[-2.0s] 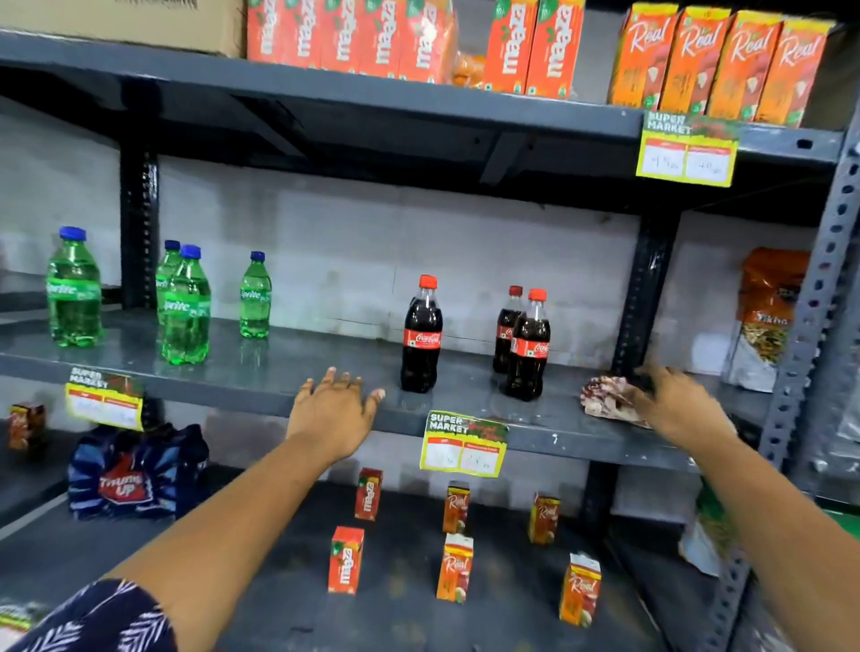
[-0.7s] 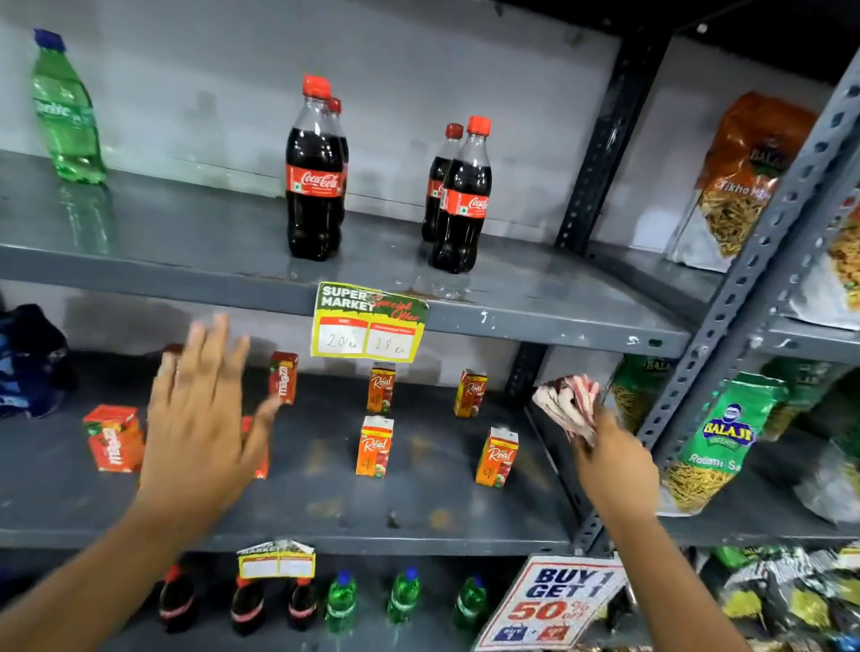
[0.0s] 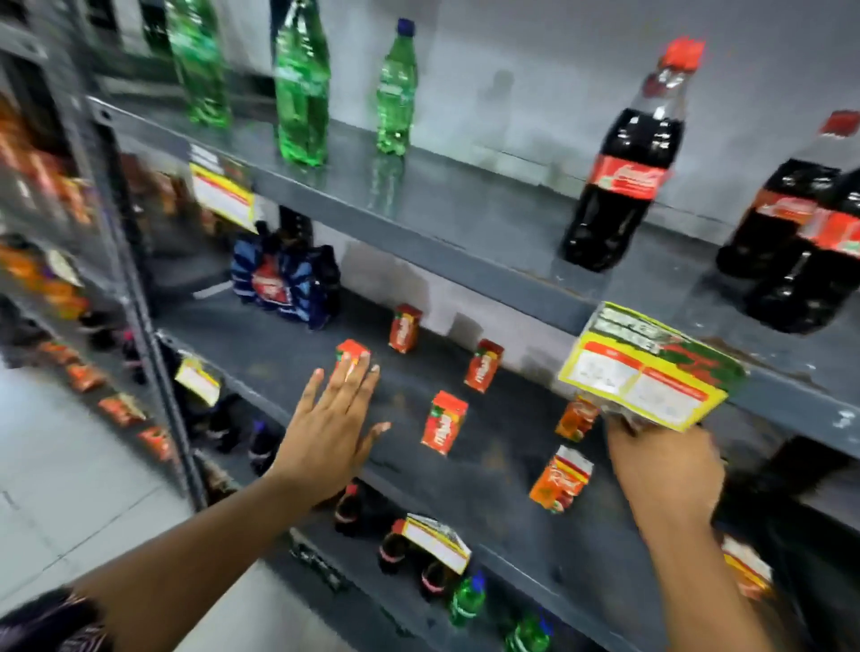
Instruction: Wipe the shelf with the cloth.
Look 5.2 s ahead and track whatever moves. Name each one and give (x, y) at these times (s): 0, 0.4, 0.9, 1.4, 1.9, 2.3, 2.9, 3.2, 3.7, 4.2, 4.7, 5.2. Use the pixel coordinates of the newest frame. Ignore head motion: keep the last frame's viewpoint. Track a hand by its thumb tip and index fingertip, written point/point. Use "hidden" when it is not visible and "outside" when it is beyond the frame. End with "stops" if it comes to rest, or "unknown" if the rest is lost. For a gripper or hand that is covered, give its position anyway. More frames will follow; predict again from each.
red and white checked cloth: (526, 391) (388, 320) (243, 288) (244, 333) (225, 360) (236, 384) (275, 392) (283, 422) (343, 445) (417, 479) (465, 492) (472, 487)
left hand: (382, 421)/(369, 367) (286, 364)/(277, 319) (189, 320)/(197, 296) (218, 334)/(232, 320) (213, 332)/(233, 314) (221, 338)/(233, 317) (245, 369)/(261, 349) (241, 367)/(261, 346) (298, 414)/(303, 397) (376, 462)/(388, 428) (376, 493)/(374, 459) (378, 459)/(380, 453)
right hand: (620, 420)/(646, 439) (401, 352)/(415, 337) (253, 309)/(266, 303) (252, 347)/(256, 328) (233, 388)/(241, 370) (238, 422)/(242, 396) (291, 422)/(294, 393) (295, 449)/(298, 417) (326, 512)/(337, 474) (412, 557)/(412, 497) (482, 544)/(464, 490) (480, 541)/(479, 484)

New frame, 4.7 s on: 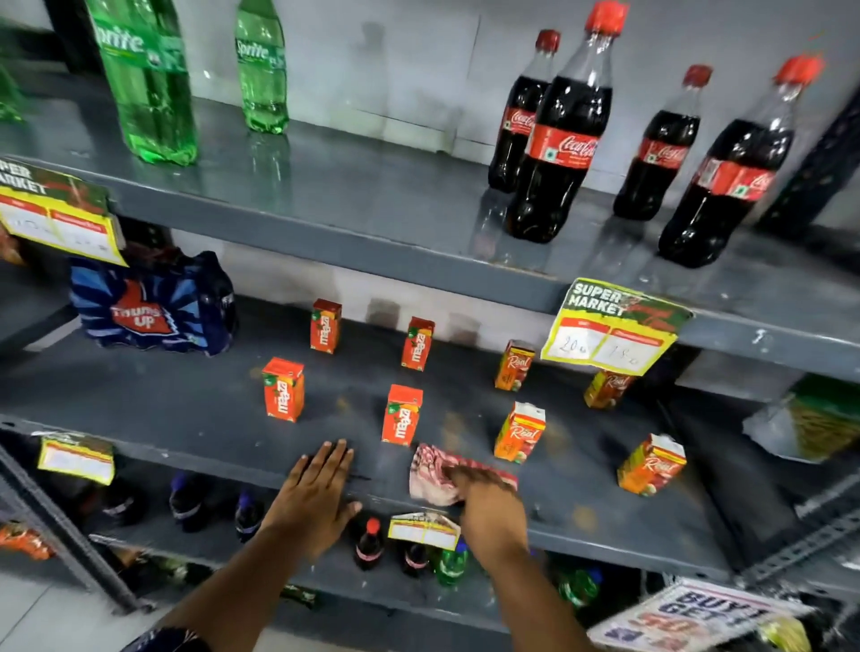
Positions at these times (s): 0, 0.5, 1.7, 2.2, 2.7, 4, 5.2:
red and white checked cloth: (443, 476) (449, 469) (551, 497) (587, 498) (651, 515) (668, 518) (667, 400)
left hand: (352, 510)/(336, 474) (347, 476)/(341, 466) (469, 509)/(457, 490) (487, 498)/(463, 479) (487, 497)/(463, 479) (490, 498)/(462, 480) (468, 475)/(453, 457)
right hand: (473, 517)/(442, 474) (470, 515)/(454, 463) (582, 570)/(553, 508) (618, 554)/(594, 504) (700, 571)/(673, 520) (697, 501)/(669, 481) (689, 406)/(688, 403)

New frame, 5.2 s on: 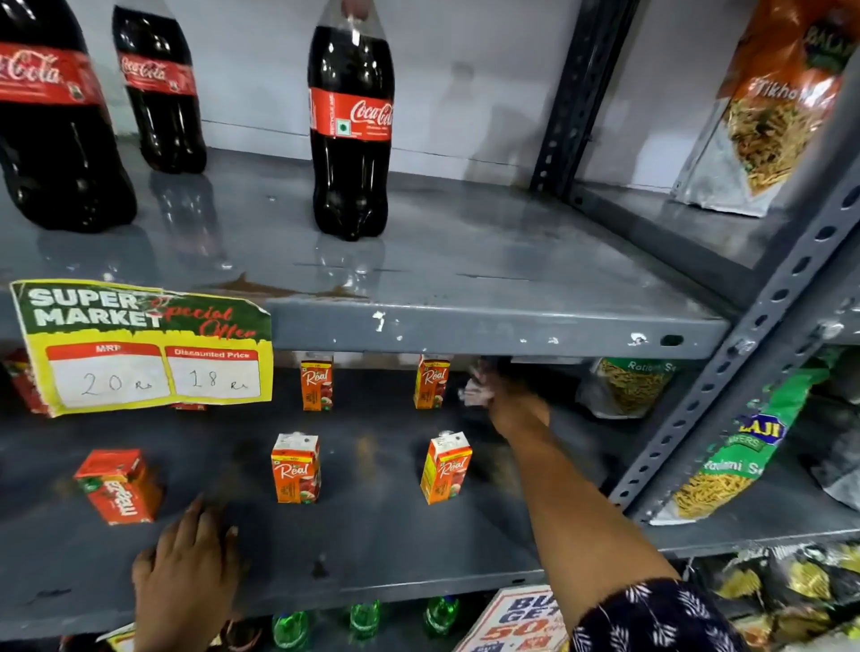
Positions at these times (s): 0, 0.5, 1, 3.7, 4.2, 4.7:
red and white checked cloth: (477, 387) (479, 397) (481, 405) (373, 450) (364, 483) (359, 589)
left hand: (233, 539)/(220, 517) (236, 530)/(225, 506) (240, 527)/(222, 499) (226, 538)/(228, 490) (225, 536)/(227, 494) (178, 585)/(182, 550)

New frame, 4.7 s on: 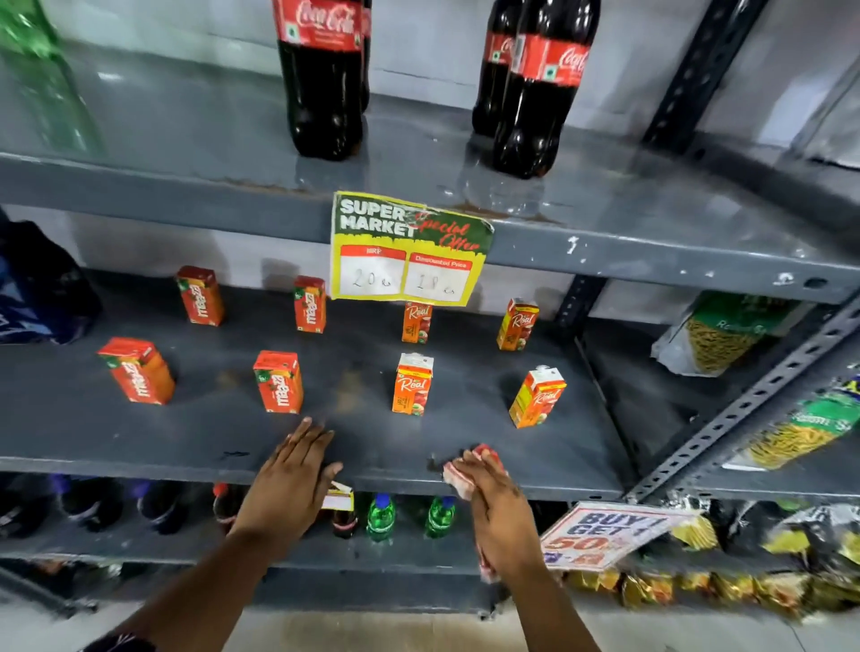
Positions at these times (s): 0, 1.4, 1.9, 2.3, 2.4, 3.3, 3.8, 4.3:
red and white checked cloth: (470, 481) (333, 354) (344, 340) (329, 405) (322, 408) (165, 461) (215, 334) (227, 327)
left hand: (336, 458)/(324, 437) (237, 433)/(240, 392) (237, 429)/(239, 388) (234, 427)/(237, 389) (231, 426)/(236, 386) (57, 435)/(74, 436) (34, 404)/(40, 381) (40, 410)/(39, 371)
right hand: (474, 482)/(449, 461) (320, 334)/(328, 358) (336, 347)/(357, 323) (322, 400)/(343, 369) (318, 416)/(338, 385) (167, 456)/(160, 430) (218, 324)/(212, 334) (218, 308)/(235, 317)

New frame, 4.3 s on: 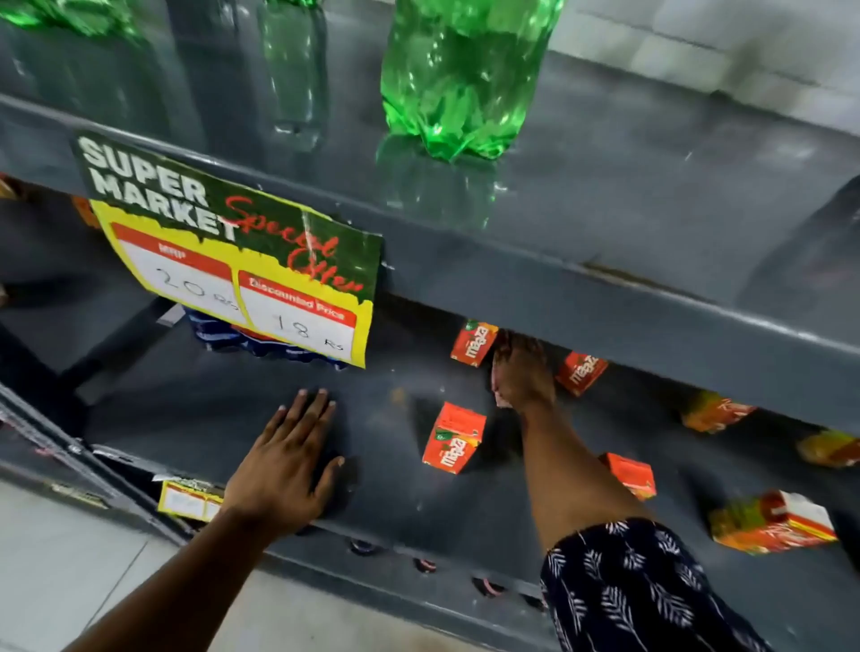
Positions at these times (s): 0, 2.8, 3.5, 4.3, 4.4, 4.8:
red and white checked cloth: (501, 376) hidden (374, 497) (437, 377) (437, 376) (386, 415)
left hand: (339, 455)/(328, 402) (299, 432)/(290, 377) (313, 478)/(292, 436) (312, 470)/(279, 408) stops
right hand: (500, 355)/(505, 363) (379, 360)/(404, 329) (369, 574)/(352, 508) (400, 391)/(415, 353) (401, 383)/(420, 353) (354, 459)/(367, 400)

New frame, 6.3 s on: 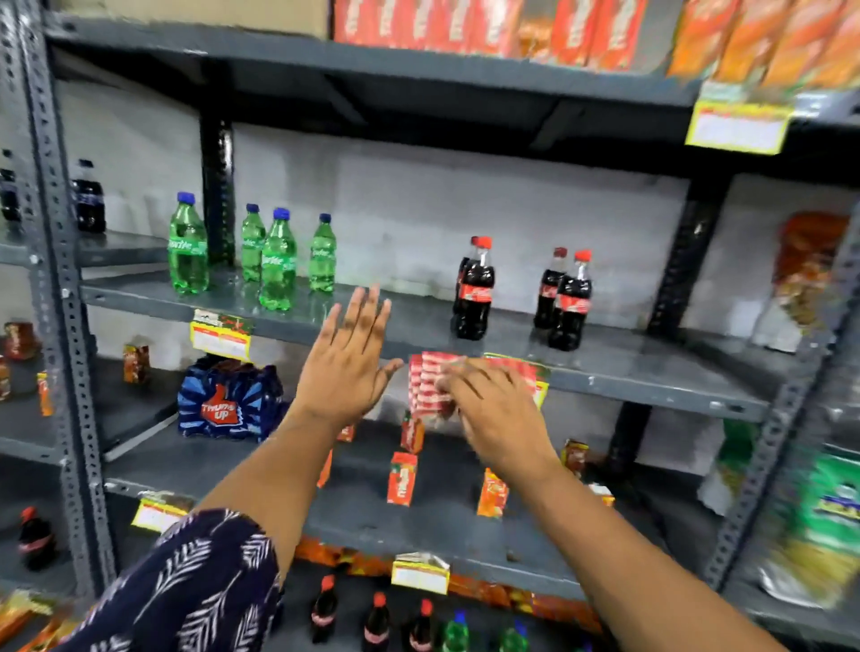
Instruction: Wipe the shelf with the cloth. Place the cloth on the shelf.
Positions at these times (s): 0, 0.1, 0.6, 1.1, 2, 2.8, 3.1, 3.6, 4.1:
red and white checked cloth: (441, 383) (470, 340) (644, 351) (678, 370) (703, 371) (703, 371) (703, 371) hidden hidden
small orange Real juice carton: (601, 495) (601, 495) (601, 495) (601, 495) (592, 512) (600, 510) stops
left hand: (395, 359)/(382, 301) (425, 326)/(408, 265) (480, 322)/(460, 269) (463, 337)/(435, 302) (455, 338)/(432, 331) (432, 326)/(406, 309) (367, 318)/(350, 302) (322, 314)/(320, 289) (308, 311)/(312, 292)
right hand: (464, 406)/(442, 384) (504, 364)/(482, 343) (671, 373)/(651, 338) (701, 399)/(707, 367) (599, 503)/(593, 489) (549, 465)/(568, 450) (486, 451)/(496, 429) (347, 441)/(359, 421) (321, 447)/(321, 433)

